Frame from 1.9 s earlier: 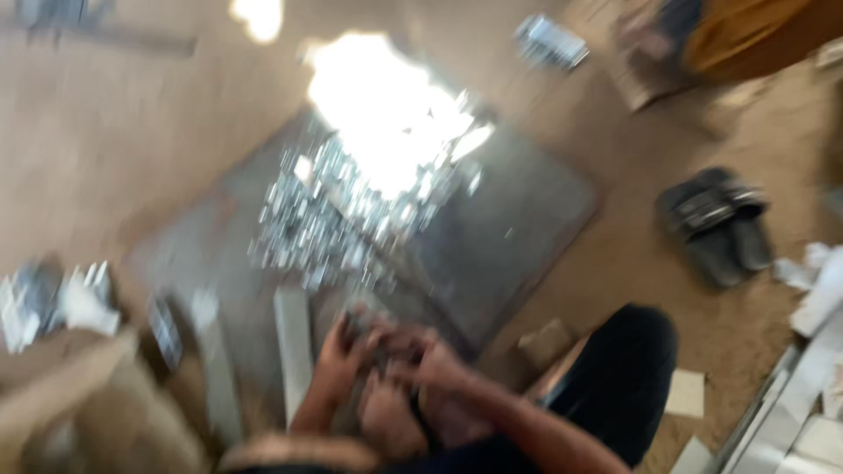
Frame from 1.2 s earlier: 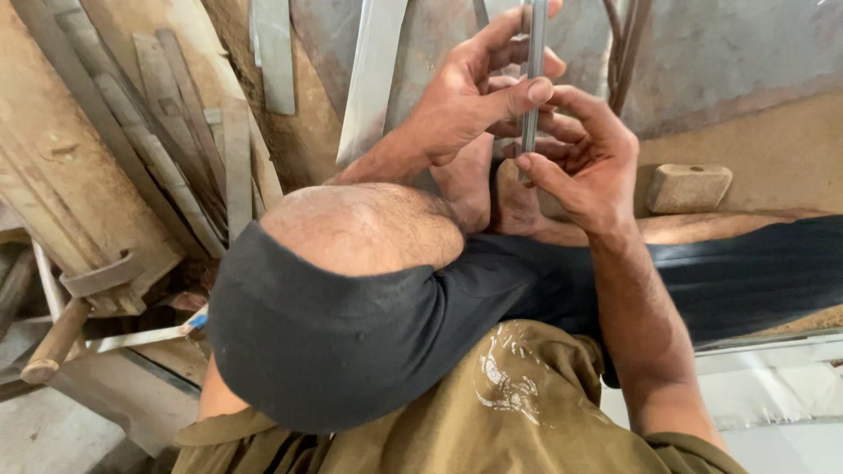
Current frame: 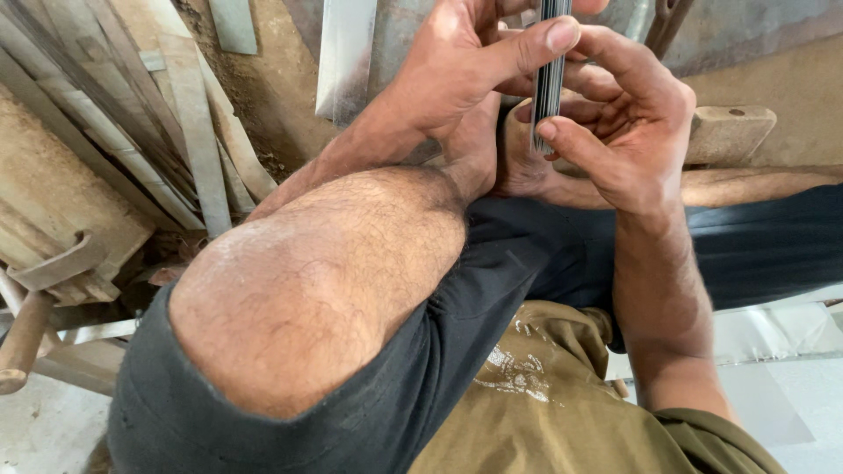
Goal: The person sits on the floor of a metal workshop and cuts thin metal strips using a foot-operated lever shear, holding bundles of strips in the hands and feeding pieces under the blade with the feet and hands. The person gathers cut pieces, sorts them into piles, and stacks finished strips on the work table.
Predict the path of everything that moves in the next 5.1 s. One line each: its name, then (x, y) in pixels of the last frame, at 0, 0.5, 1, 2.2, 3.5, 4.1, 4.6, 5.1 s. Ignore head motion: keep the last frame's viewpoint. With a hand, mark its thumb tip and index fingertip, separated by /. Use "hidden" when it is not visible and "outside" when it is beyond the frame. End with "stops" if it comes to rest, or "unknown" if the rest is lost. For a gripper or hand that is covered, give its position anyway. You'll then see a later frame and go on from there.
bundle of shiny metal strips: (549, 72) outside outside hidden outside outside outside outside
left hand: (552, 46)/(567, 4) outside outside unknown
right hand: (546, 120)/(581, 30) (579, 33)/outside outside unknown

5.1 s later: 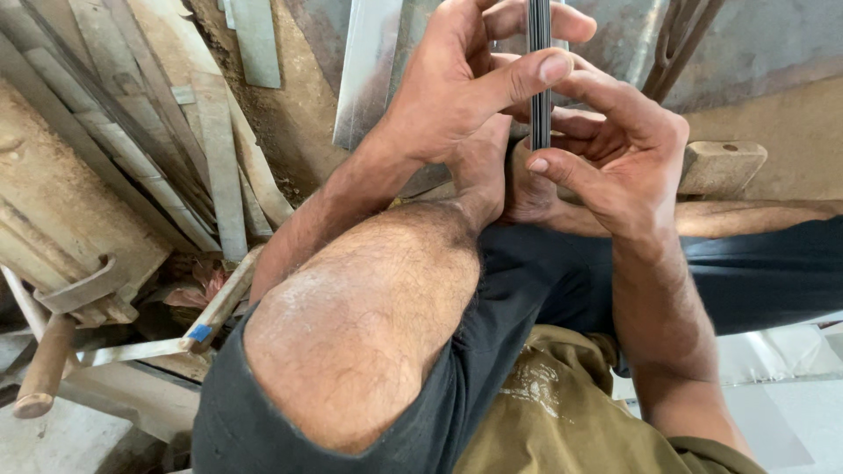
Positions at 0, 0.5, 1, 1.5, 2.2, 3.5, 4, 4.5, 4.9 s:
bundle of shiny metal strips: (540, 71) outside outside (534, 103) (468, 168) (477, 137) (461, 154) (468, 141) (477, 122)
left hand: (552, 70)/(561, 8) outside outside (544, 93)/(551, 48) (475, 170)/(479, 130) (480, 132)/(486, 100) (458, 147)/(464, 107) (468, 134)/(468, 85) (481, 117)/(481, 59)
right hand: (536, 158)/(566, 80) (599, 96)/outside (607, 99)/(648, 0) (529, 167)/(552, 99) (469, 216)/(484, 170) (485, 199)/(501, 142) (477, 193)/(483, 151) (469, 172)/(478, 146) (495, 146)/(494, 126)

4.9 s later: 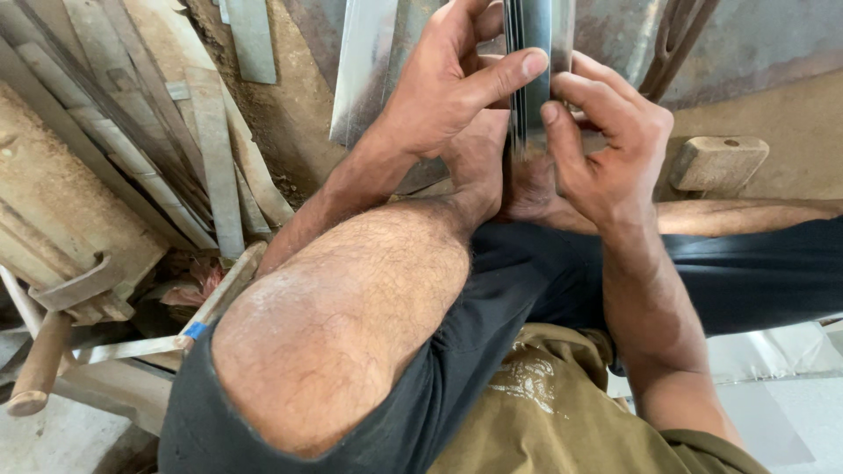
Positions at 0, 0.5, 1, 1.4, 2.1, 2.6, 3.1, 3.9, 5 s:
bundle of shiny metal strips: (529, 71) (531, 61) (475, 87) (431, 102) (461, 142) (478, 130) (476, 140) (468, 153) (479, 137)
short shiny metal strip: hidden hidden (516, 84) (510, 67) hidden hidden hidden hidden hidden
left hand: (535, 64)/outside (534, 56)/outside (485, 75)/(484, 26) (434, 87)/(430, 42) (468, 136)/(470, 86) (485, 124)/(487, 77) (485, 133)/(488, 89) (477, 146)/(480, 98) (482, 130)/(486, 72)
right hand: (549, 100)/(552, 74) (545, 100)/(549, 84) (522, 106)/(534, 79) (521, 62)/(530, 42) (458, 187)/(476, 125) (477, 166)/(496, 111) (471, 176)/(486, 123) (465, 189)/(478, 133) (480, 173)/(494, 116)

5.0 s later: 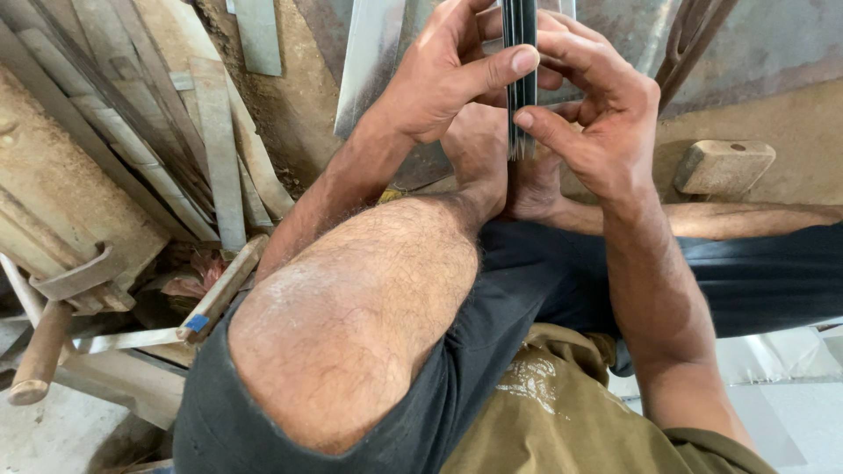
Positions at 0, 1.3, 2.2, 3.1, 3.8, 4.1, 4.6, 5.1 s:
bundle of shiny metal strips: (520, 72) (552, 4) (535, 7) (534, 27) (526, 47) (551, 12) outside outside
left hand: (525, 62)/outside outside outside (546, 0)/outside (537, 25)/outside outside outside outside
right hand: (519, 119)/(543, 41) (561, 31)/outside (551, 33)/(556, 2) (529, 68)/(545, 19) (524, 83)/(537, 37) (558, 45)/outside (607, 9)/(619, 10) (586, 14)/outside

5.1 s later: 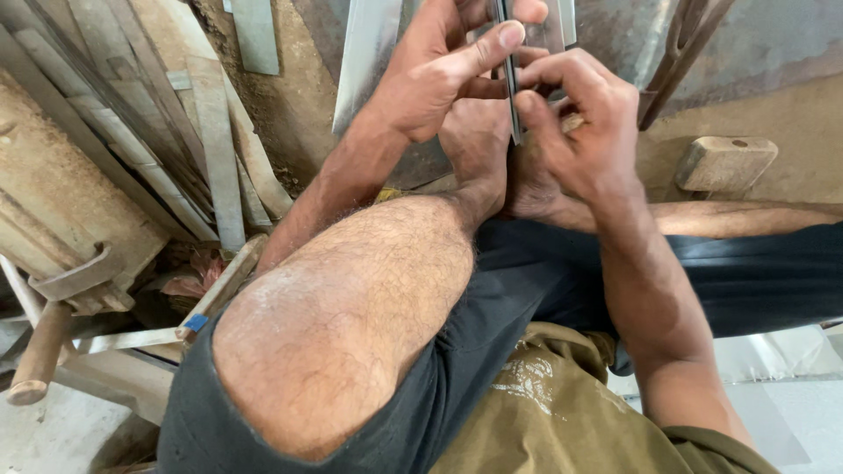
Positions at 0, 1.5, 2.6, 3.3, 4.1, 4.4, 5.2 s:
bundle of shiny metal strips: (508, 66) (514, 73) (520, 59) (511, 69) (515, 73) (518, 70) (525, 58)
left hand: (503, 37)/outside (515, 40)/(528, 6) (517, 23)/outside (505, 31)/outside (510, 32)/outside (514, 33)/outside (520, 17)/outside
right hand: (522, 93)/(527, 75) (508, 121)/(525, 54) (524, 103)/(530, 36) (522, 106)/(523, 43) (520, 104)/(524, 46) (518, 103)/(524, 37) (533, 93)/(537, 26)

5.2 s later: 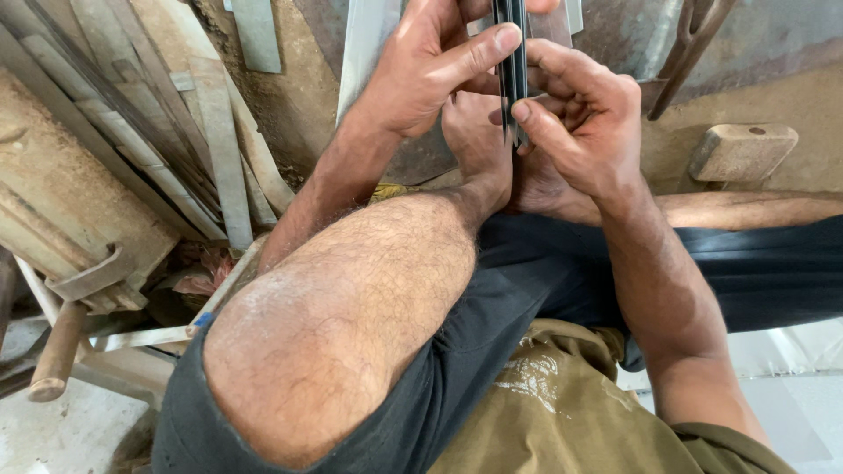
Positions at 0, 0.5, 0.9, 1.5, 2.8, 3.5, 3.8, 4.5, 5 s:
bundle of shiny metal strips: (512, 71) (507, 70) (511, 76) (512, 46) hidden hidden outside outside outside
long-handled iron lever shear: (692, 47) (692, 47) (692, 47) (692, 47) (692, 47) (692, 47) (692, 47) outside outside
left hand: (507, 35)/(519, 7) (504, 33)/(519, 5) (506, 44)/(522, 4) (494, 44)/outside unknown
right hand: (521, 102)/(523, 41) (519, 100)/(524, 42) (514, 107)/(518, 48) (537, 76)/(529, 57) unknown

